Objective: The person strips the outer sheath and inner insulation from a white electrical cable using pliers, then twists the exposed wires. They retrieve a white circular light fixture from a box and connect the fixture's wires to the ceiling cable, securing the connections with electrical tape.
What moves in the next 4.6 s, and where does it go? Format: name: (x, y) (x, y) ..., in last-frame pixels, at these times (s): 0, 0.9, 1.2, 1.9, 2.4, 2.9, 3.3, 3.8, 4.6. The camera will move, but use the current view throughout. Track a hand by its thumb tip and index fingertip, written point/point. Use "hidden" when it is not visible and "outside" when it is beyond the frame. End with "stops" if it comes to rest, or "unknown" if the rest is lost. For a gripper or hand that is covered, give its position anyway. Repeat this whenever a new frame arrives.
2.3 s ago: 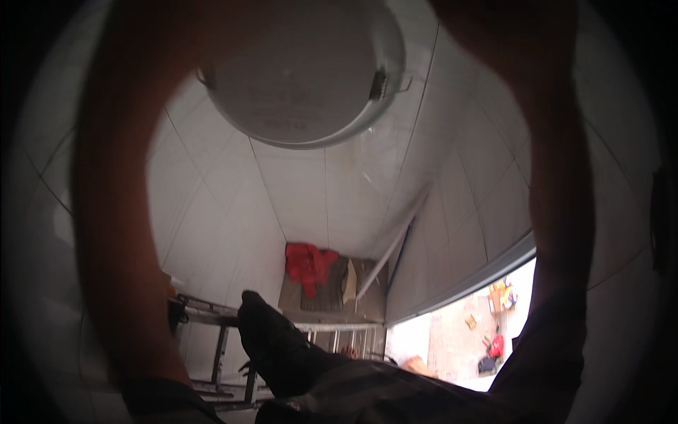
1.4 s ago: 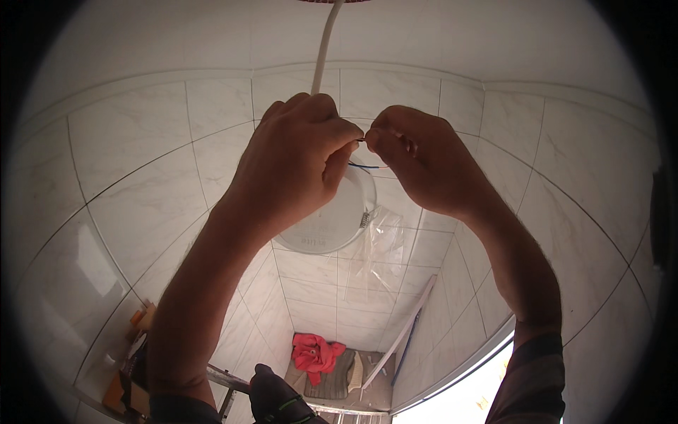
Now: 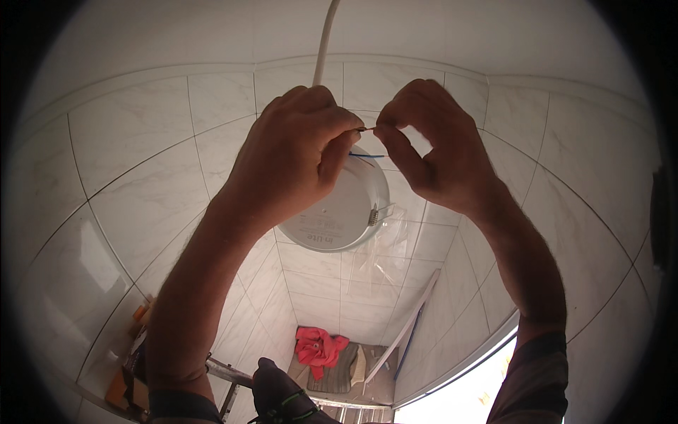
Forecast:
white round light fixture: (337, 207) (355, 197) (355, 199) (367, 193) (372, 197) (376, 203) (378, 202) (368, 205) (374, 213)
white electrical cable: (323, 48) (331, 48) (333, 51) (337, 51) (339, 50) (342, 48) (341, 47) (338, 48) (339, 57)
left hand: (346, 131)/(353, 127) (352, 112)/(352, 104) (358, 126)/(368, 112) (348, 139)/(366, 128) (357, 148)/(365, 140) (369, 141)/(372, 130) (372, 133)/(384, 117) (373, 126)/(386, 114) (362, 151)/(374, 142)
right hand: (379, 141)/(384, 123) (389, 148)/(380, 120) (391, 156)/(381, 130) (400, 143)/(393, 125) (392, 148)/(388, 141) (411, 116)/(398, 117) (400, 134)/(395, 132) (393, 140)/(394, 135) (387, 149)/(383, 153)

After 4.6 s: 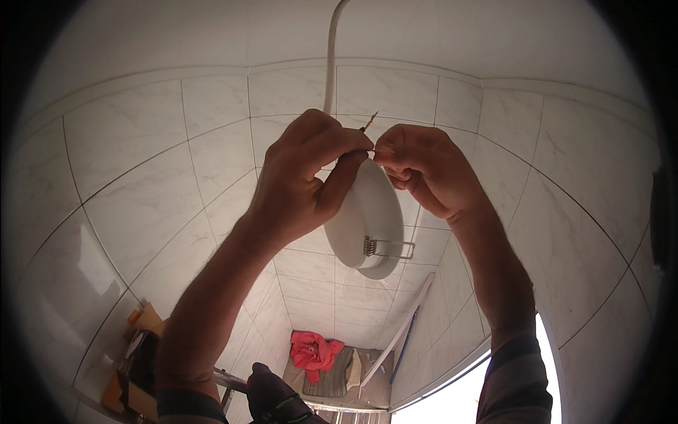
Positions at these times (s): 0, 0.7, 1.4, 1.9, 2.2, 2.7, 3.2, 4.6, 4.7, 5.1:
white round light fixture: (366, 219) (365, 217) (354, 214) (360, 213) (354, 216) (352, 213) (354, 219) (324, 219) (321, 219) (320, 225)
white electrical cable: (331, 61) (325, 58) (321, 61) (321, 61) (321, 63) hidden hidden (307, 77) (308, 76) (320, 85)
green and black pliers: (282, 410) (282, 410) (282, 410) (282, 410) (282, 410) (282, 410) (268, 415) (388, 184) (389, 184) (396, 224)
left hand: (353, 156)/(365, 147) (355, 145)/(364, 135) (355, 151)/(355, 148) (349, 153)/(355, 146) (347, 149)/(355, 143) (336, 135)/(336, 131) (344, 146)/(339, 141) (324, 165)/(331, 155) (324, 165)/(331, 155) (320, 184)/(340, 168)
right hand: (379, 154)/(374, 159) (385, 155)/(378, 138) (377, 158)/(376, 146) (390, 159)/(379, 148) (387, 153)/(381, 145) (424, 184)/(410, 181) outside/(272, 409) (418, 204)/(404, 162) (419, 203)/(404, 163) (415, 260)/(399, 235)

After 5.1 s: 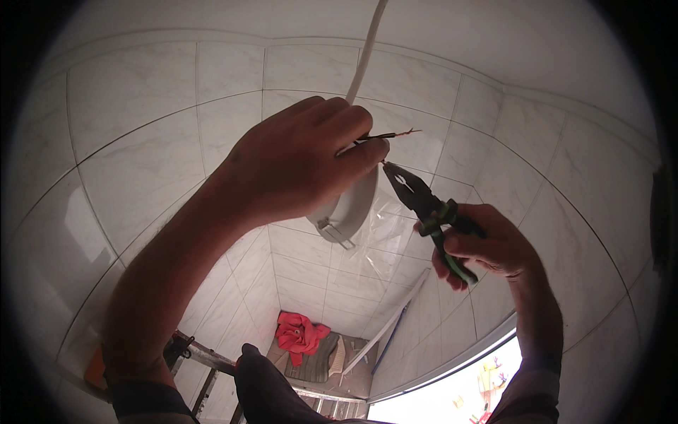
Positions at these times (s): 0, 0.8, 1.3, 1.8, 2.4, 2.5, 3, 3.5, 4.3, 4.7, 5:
white round light fixture: (345, 207) (349, 206) (341, 209) (340, 208) (342, 214) (335, 212) (340, 222) (337, 228) (312, 233) (308, 230) (310, 235)
white electrical cable: (367, 55) (362, 42) (369, 42) (364, 36) (360, 42) (360, 41) (359, 33) (361, 34) (360, 39) (357, 34) (364, 39)
green and black pliers: (431, 215) (436, 200) (423, 218) (429, 210) (427, 233) (438, 225) (453, 185) (438, 174) (416, 200) (422, 201) (422, 214)
left hand: (349, 161)/(376, 146) (351, 160)/(370, 143) (347, 170)/(368, 153) (346, 167)/(360, 151) (342, 172)/(361, 154) (346, 165)/(366, 147) (360, 142)/(365, 135) (359, 148)/(364, 140) (342, 166)/(346, 155) (344, 161)/(351, 153) (345, 168)/(354, 159)
right hand: (439, 256)/(422, 227) (446, 235)/(449, 192) (432, 268)/(423, 222) (448, 246)/(439, 215) (437, 250)/(422, 242) (448, 247)/(430, 234) (463, 217)/(465, 174) (456, 202)/(456, 156) (431, 260)/(429, 203) (445, 224)/(436, 207) (433, 259)/(427, 225)

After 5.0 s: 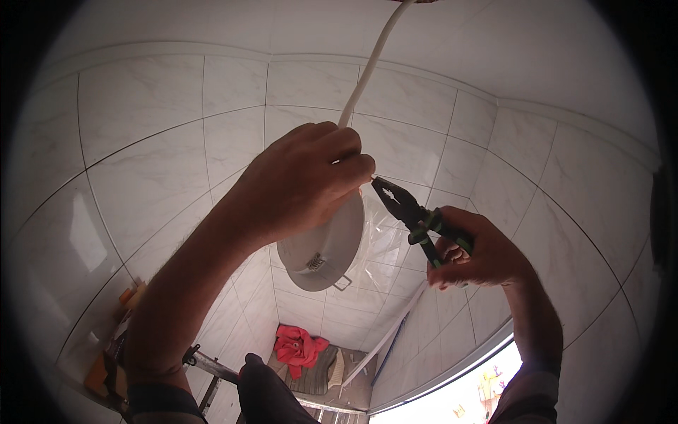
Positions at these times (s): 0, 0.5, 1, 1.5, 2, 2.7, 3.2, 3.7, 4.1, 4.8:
white round light fixture: (321, 243) (324, 238) (328, 228) (357, 230) (335, 228) (343, 229) (364, 243) (356, 242) (353, 239) (355, 231)
white electrical cable: (371, 66) (366, 61) (350, 54) (375, 48) (375, 46) (381, 43) (390, 47) (388, 47) (380, 45) (372, 50)
green and black pliers: (422, 222) (423, 210) (423, 212) (418, 178) (410, 186) (424, 186) (419, 182) (411, 185) (404, 187) (400, 196)
left hand: (353, 182)/(361, 174) (351, 179)/(358, 169) (349, 155)/(364, 145) (376, 138)/(385, 128) (362, 144)/(373, 132) (374, 151)/(386, 136) (392, 152)/(400, 138) (388, 154)/(384, 157) (383, 153)/(380, 151) (373, 158)/(378, 153)
right hand: (432, 264)/(426, 234) (439, 241)/(436, 212) (431, 241)/(420, 227) (411, 207)/(423, 170) (400, 218)/(397, 196) (410, 214)/(413, 183) (410, 203)/(433, 155) (399, 203)/(405, 178) (398, 214)/(401, 180) (389, 221)/(391, 205)

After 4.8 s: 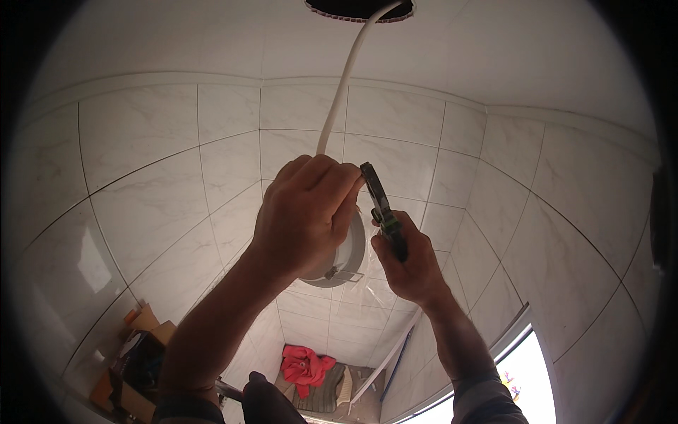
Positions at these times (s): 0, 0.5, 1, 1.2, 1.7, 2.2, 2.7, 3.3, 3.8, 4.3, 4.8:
white round light fixture: (339, 252) (341, 254) (342, 246) (350, 240) (348, 245) (352, 247) (339, 249) (351, 258) (336, 252) (363, 245) (364, 245)
white electrical cable: (344, 78) (348, 78) (349, 80) (340, 78) (347, 79) (353, 80) (354, 85) (356, 83) (354, 85) (347, 70) (357, 65)
green and black pliers: (386, 215) (395, 215) (396, 235) (392, 232) (407, 229) (413, 223) (405, 243) (418, 239) (416, 248) (418, 236) (409, 211)
left hand: (353, 182)/(355, 177) (347, 192)/(353, 179) (340, 199)/(359, 192) (343, 190)/(356, 180) (353, 197)/(361, 185) (353, 204)/(365, 189) (344, 209)/(361, 192) (354, 210)/(365, 198) (345, 211)/(359, 197) (355, 189)/(370, 182) (368, 169)/(390, 154)
right hand: (375, 240)/(378, 224) (383, 238)/(384, 220) (385, 258)/(385, 237) (387, 257)/(393, 224) (410, 251)/(412, 211) (421, 244)/(419, 216) (412, 292)/(405, 252) (428, 261)/(434, 227) (432, 264)/(411, 263) (425, 268)/(408, 251) (400, 239)/(414, 194)

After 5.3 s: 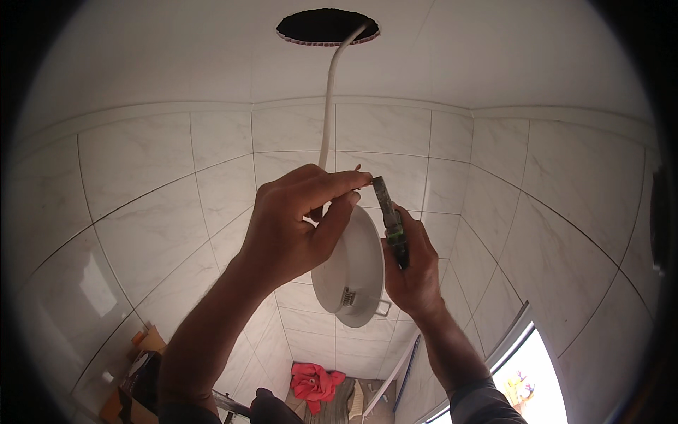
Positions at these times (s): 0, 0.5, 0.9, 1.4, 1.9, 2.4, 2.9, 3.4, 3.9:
white round light fixture: (349, 265) (335, 279) (338, 258) (364, 263) (364, 264) (360, 262) (322, 259) (313, 260) (312, 262)
white electrical cable: (329, 95) (347, 98) (332, 95) (334, 97) (335, 99) (341, 103) (332, 100) stops
green and black pliers: (392, 224) (391, 249) (395, 238) (386, 218) (381, 216) (377, 219) (392, 243) (386, 229) (384, 238)
left hand: (349, 198)/(365, 177) (350, 210)/(355, 193) (341, 200)/(340, 194) (356, 199)/(352, 196) (356, 199)/(354, 196) (356, 205)/(354, 201) (328, 209)/(323, 202) (326, 214)/(318, 211) (321, 220)/(317, 216)
right hand: (383, 245)/(393, 205) (407, 285)/(370, 279) (404, 275)/(369, 254) (375, 255)/(397, 204) (371, 252)/(379, 216) (362, 273)/(368, 238) (400, 273)/(390, 259) (403, 255)/(396, 244) (399, 268)/(384, 253)

